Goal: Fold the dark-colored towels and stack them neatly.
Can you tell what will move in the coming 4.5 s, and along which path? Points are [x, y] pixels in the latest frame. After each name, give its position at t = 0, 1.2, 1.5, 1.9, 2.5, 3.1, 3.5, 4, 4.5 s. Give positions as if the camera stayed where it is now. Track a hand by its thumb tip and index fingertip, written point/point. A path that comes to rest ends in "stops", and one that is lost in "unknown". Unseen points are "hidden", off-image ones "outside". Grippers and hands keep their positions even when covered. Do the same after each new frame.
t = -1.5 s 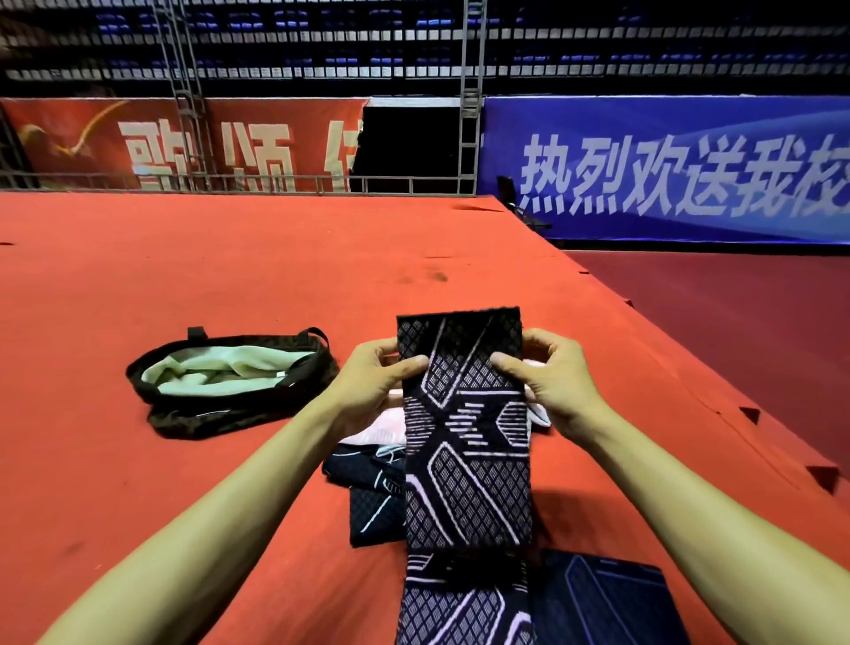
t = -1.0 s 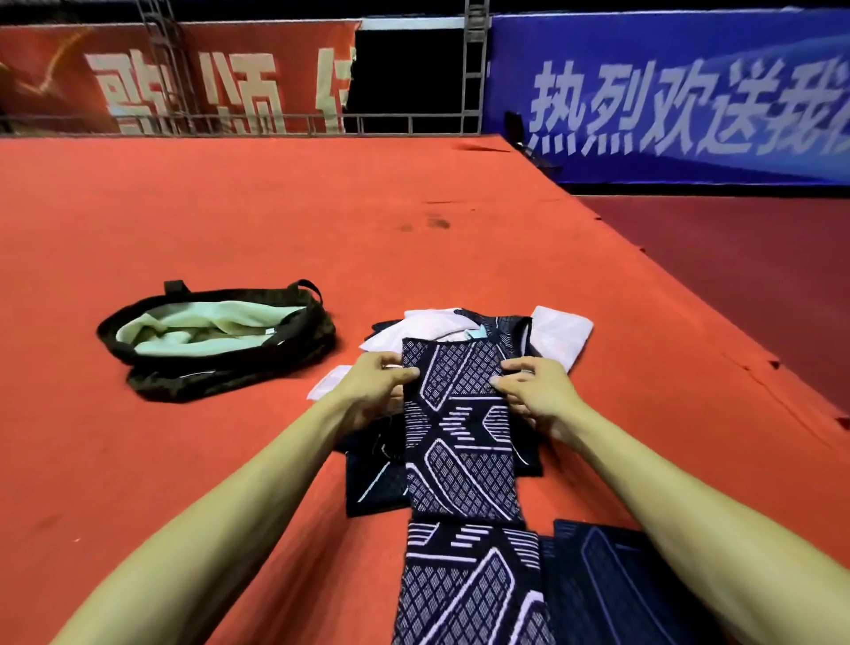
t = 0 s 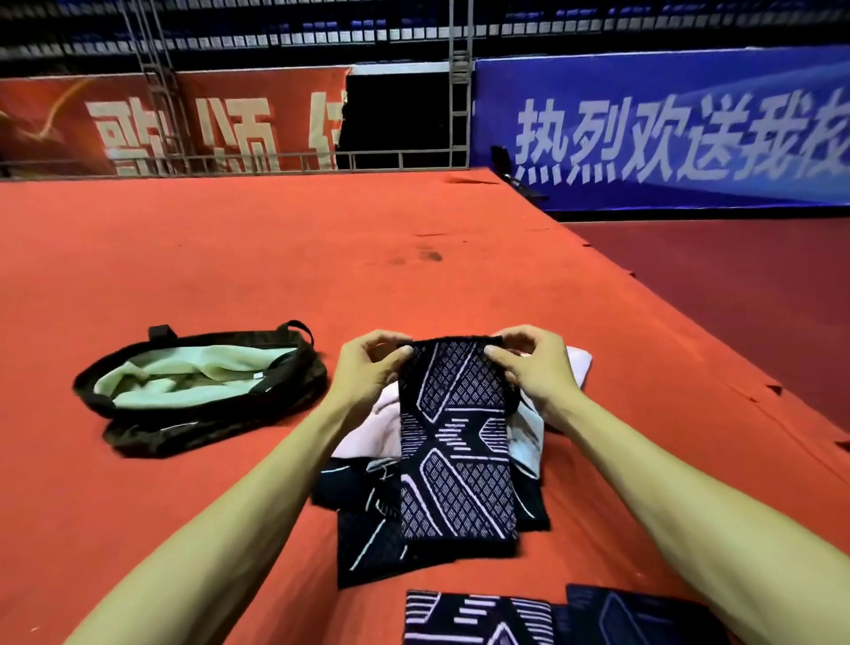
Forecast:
black patterned towel with lilac lines: [456, 439] [459, 476] [464, 435] [464, 594] [466, 619] stops
black patterned towel with lilac lines: [503, 377] [503, 377] [503, 377] [503, 377] [503, 377] [503, 377] [502, 380] [500, 342] [492, 404]
left hand: [409, 352]/[413, 344] [424, 474]/[424, 447] [418, 425]/[422, 393] [414, 614]/[419, 594] [455, 644]/[455, 628] [509, 401]/[497, 386] [505, 420]/[498, 394] [464, 335]/[459, 339] [468, 398]/[480, 391]
right hand: [484, 350]/[491, 343] [489, 472]/[496, 430] [515, 438]/[519, 404] [510, 632]/[526, 600] outside/[483, 641] [532, 392]/[544, 369] [526, 379]/[501, 343] [535, 333]/[538, 319] [531, 300]/[534, 288]

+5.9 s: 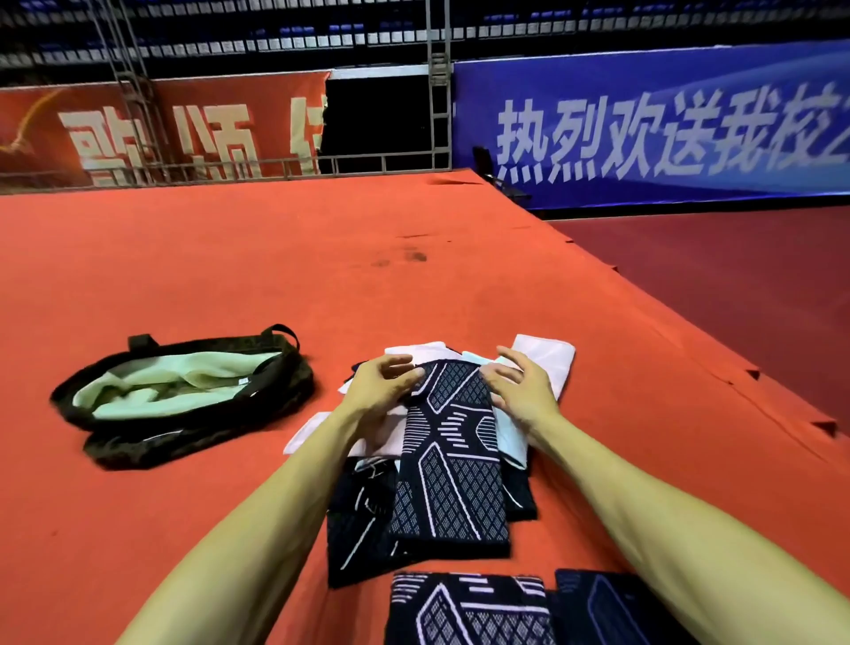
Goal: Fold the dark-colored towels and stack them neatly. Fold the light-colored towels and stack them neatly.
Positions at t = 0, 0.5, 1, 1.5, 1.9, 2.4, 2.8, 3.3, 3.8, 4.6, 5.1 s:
black patterned towel with lilac lines: [450, 452] [451, 449] [458, 486] [455, 487] [451, 488] [470, 544] [460, 613] [472, 628] [470, 605] stops
pale pink towel: [545, 362] [545, 362] [545, 362] [545, 362] [545, 362] [545, 362] [545, 362] [545, 362] [545, 362] [526, 361] [503, 377]
left hand: [422, 374]/[414, 360] [424, 355]/[428, 350] [430, 498]/[434, 493] [424, 474]/[424, 440] [411, 459]/[431, 428] [404, 528]/[418, 516] [404, 606]/[409, 577] [437, 598]/[442, 583] [486, 391]/[487, 378] [498, 384]/[500, 345] [479, 289]/[478, 289]
right hand: [479, 368]/[492, 349] [477, 359]/[480, 341] [489, 512]/[497, 498] [474, 470]/[477, 438] [471, 471]/[473, 436] [497, 527]/[501, 511] [470, 608]/[477, 571] [484, 585]/[491, 569] [530, 400]/[536, 376] [541, 382]/[527, 351] [517, 302]/[527, 271]

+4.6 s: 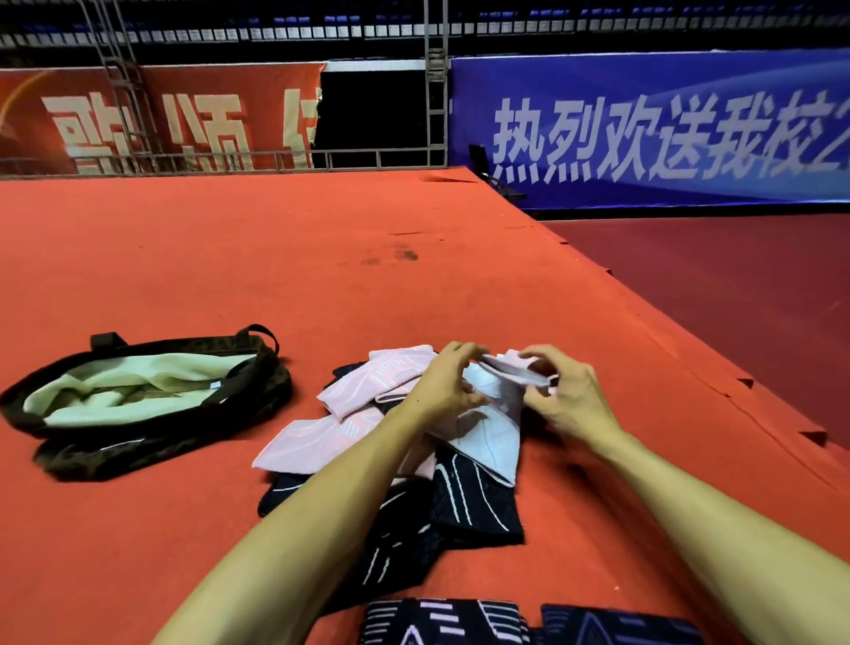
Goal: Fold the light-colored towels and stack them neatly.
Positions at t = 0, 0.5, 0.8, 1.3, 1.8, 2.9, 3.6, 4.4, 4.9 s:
pale pink towel: [515, 371] [488, 390] [449, 379] [429, 476] [431, 468] [441, 516] [335, 463] [302, 639] [291, 639]
left hand: [485, 395]/[489, 353] [465, 298]/[464, 298] [424, 255]/[420, 260] [400, 382]/[400, 384] [404, 367]/[405, 368] [407, 511]/[408, 488] [263, 448]/[273, 430] outside/[239, 637] [334, 531]/[333, 520]
right hand: [531, 394]/[517, 361] [506, 312]/[517, 279] [485, 278]/[491, 266] [446, 402]/[444, 377] [444, 379]/[447, 360] [453, 515]/[452, 485] [348, 459]/[347, 439] outside/[305, 627] [371, 515]/[376, 491]

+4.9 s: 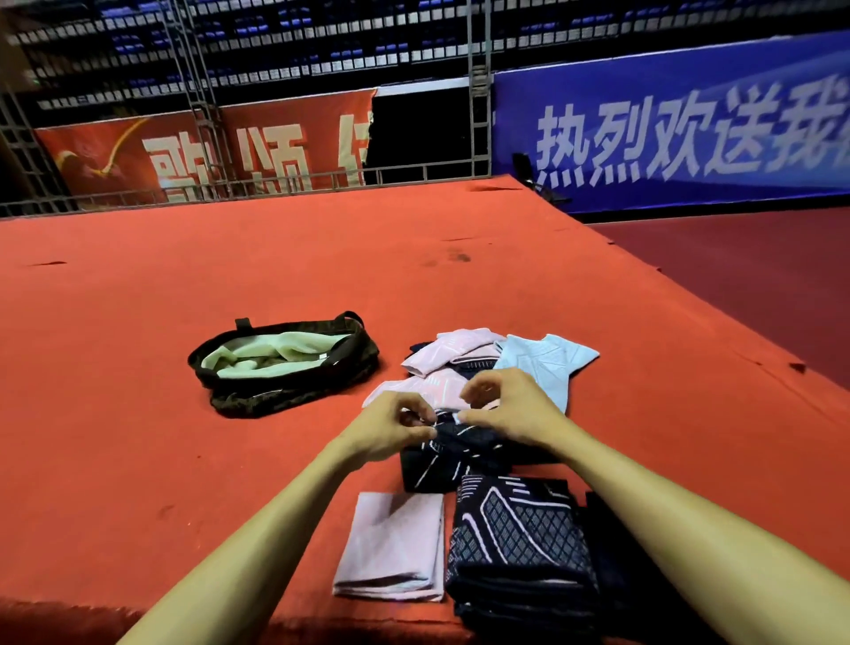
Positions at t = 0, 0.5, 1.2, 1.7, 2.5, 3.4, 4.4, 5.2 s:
light blue towel: [534, 368] [538, 363] [539, 347] [533, 325] [486, 402] [486, 418] [487, 437] [642, 437]
left hand: [432, 436]/[432, 428] [505, 369]/[508, 363] [501, 363]/[508, 352] [497, 292]/[501, 285] [463, 343]/[466, 341] [452, 428]/[456, 423] [456, 431]/[462, 406] [589, 423]/[591, 402]
right hand: [460, 421]/[463, 405] [553, 418]/[549, 379] [565, 366]/[562, 352] [567, 286]/[570, 274] [510, 345]/[510, 334] [520, 432]/[511, 421] [504, 436]/[503, 409] [666, 416]/[665, 405]

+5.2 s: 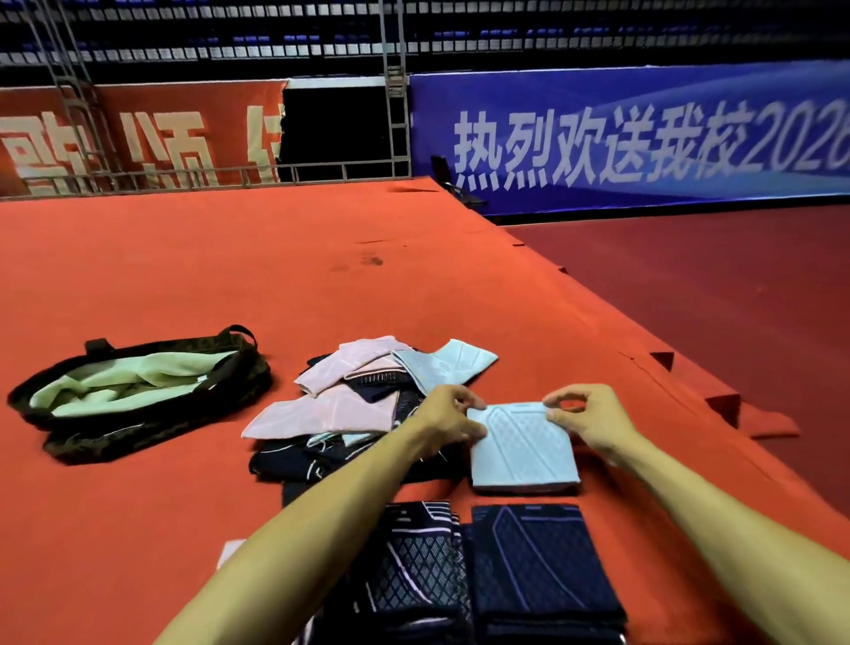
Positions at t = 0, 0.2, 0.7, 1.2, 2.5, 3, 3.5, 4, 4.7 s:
light blue towel: [522, 447] [523, 447] [527, 450] [523, 472] [483, 471] stops
light blue towel: [445, 364] [445, 364] [445, 364] [445, 364] [401, 353] [392, 400] [387, 352] [344, 289] [367, 422]
left hand: [479, 434]/[482, 411] [480, 445]/[480, 422] [478, 442]/[482, 430] [496, 464]/[492, 437] [382, 375]/[380, 359] [375, 407]/[380, 406] [357, 311]/[356, 310] [327, 276]/[325, 270] [348, 378]/[351, 372]
right hand: [549, 420]/[547, 410] [539, 431]/[539, 418] [546, 443]/[546, 430] [533, 459]/[535, 433] [434, 370]/[420, 356] [432, 420]/[423, 402] [402, 304]/[402, 299] [383, 281]/[375, 264] [416, 374]/[419, 366]

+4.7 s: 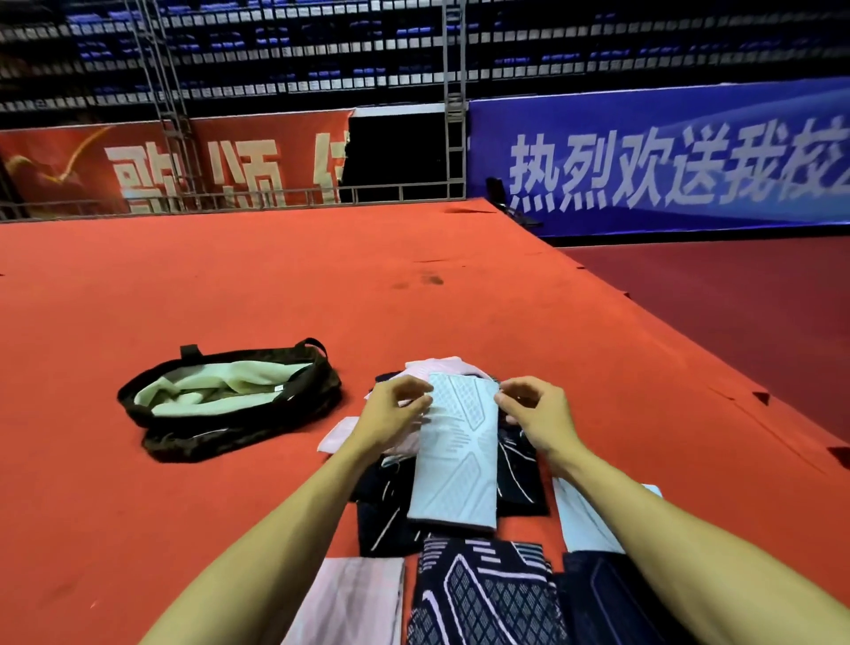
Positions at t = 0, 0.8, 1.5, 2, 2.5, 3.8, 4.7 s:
light blue towel: [457, 450] [457, 449] [453, 484] [455, 486] [453, 504] [618, 501] [612, 514]
left hand: [426, 400]/[429, 394] [439, 381]/[440, 369] [423, 523]/[421, 513] [435, 454]/[440, 432] [434, 487]/[438, 463] [572, 493]/[582, 465] [582, 530]/[579, 508]
right hand: [497, 400]/[500, 393] [482, 396]/[483, 384] [465, 517]/[475, 515] [471, 466]/[468, 444] [470, 484]/[468, 467] [638, 506]/[628, 465] [617, 524]/[616, 493]

